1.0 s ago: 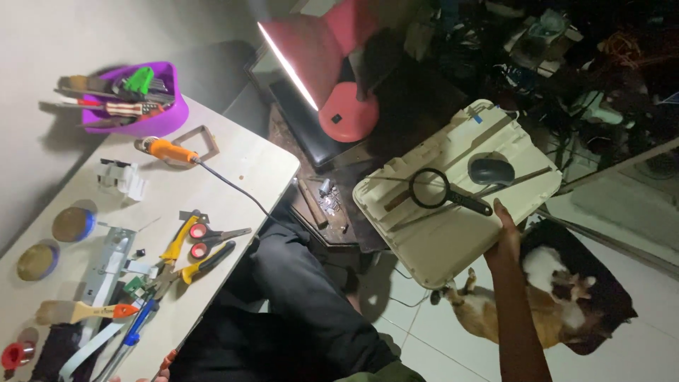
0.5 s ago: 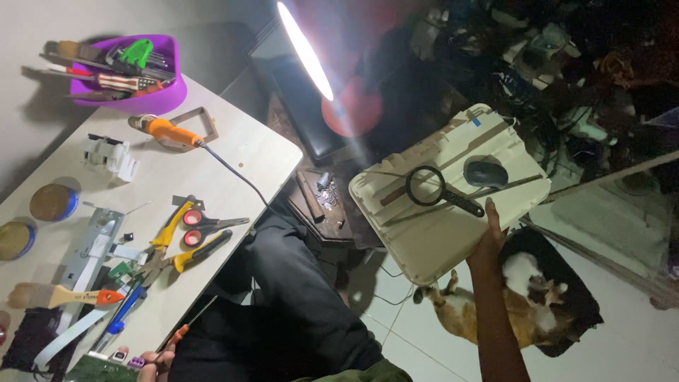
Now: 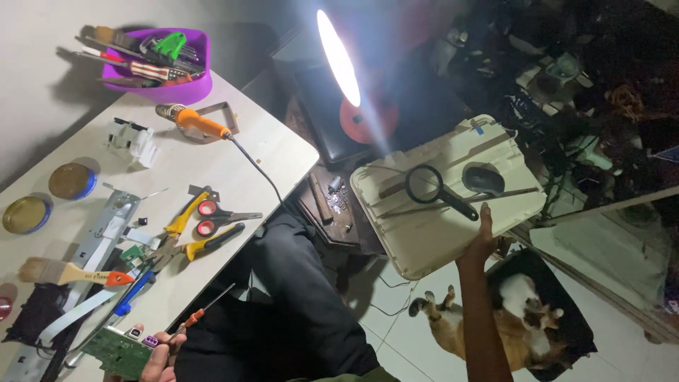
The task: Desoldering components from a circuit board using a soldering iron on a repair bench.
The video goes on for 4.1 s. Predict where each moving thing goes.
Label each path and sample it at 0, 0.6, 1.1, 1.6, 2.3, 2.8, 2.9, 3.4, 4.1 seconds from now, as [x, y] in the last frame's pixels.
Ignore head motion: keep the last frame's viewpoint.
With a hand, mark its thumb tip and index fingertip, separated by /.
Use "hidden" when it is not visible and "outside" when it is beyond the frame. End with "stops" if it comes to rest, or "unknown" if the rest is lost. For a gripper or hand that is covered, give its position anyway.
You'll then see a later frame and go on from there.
green circuit board: [119, 351] [111, 357] [88, 310] [45, 286] [100, 251] [144, 230] [157, 218] [203, 183] [212, 179]
small orange-handled screwdriver: [196, 316] [193, 317] [175, 284] [130, 282] [200, 251] [210, 252] [213, 248] [222, 229] [230, 230]
left hand: [159, 348]/[145, 329] [155, 349]/[137, 331] [135, 304]/[125, 298] [84, 298]/[83, 289] [131, 268]/[131, 252] [164, 250]/[156, 233] [170, 237]/[163, 221] [209, 203]/[203, 186] [211, 200]/[207, 183]
right hand: [486, 209]/[481, 205] [495, 209]/[509, 213] [380, 196]/[380, 179] [384, 189]/[376, 183] [249, 260]/[234, 241] [219, 263]/[211, 249] [220, 260]/[215, 247] [222, 242]/[224, 231] [221, 243]/[224, 231]

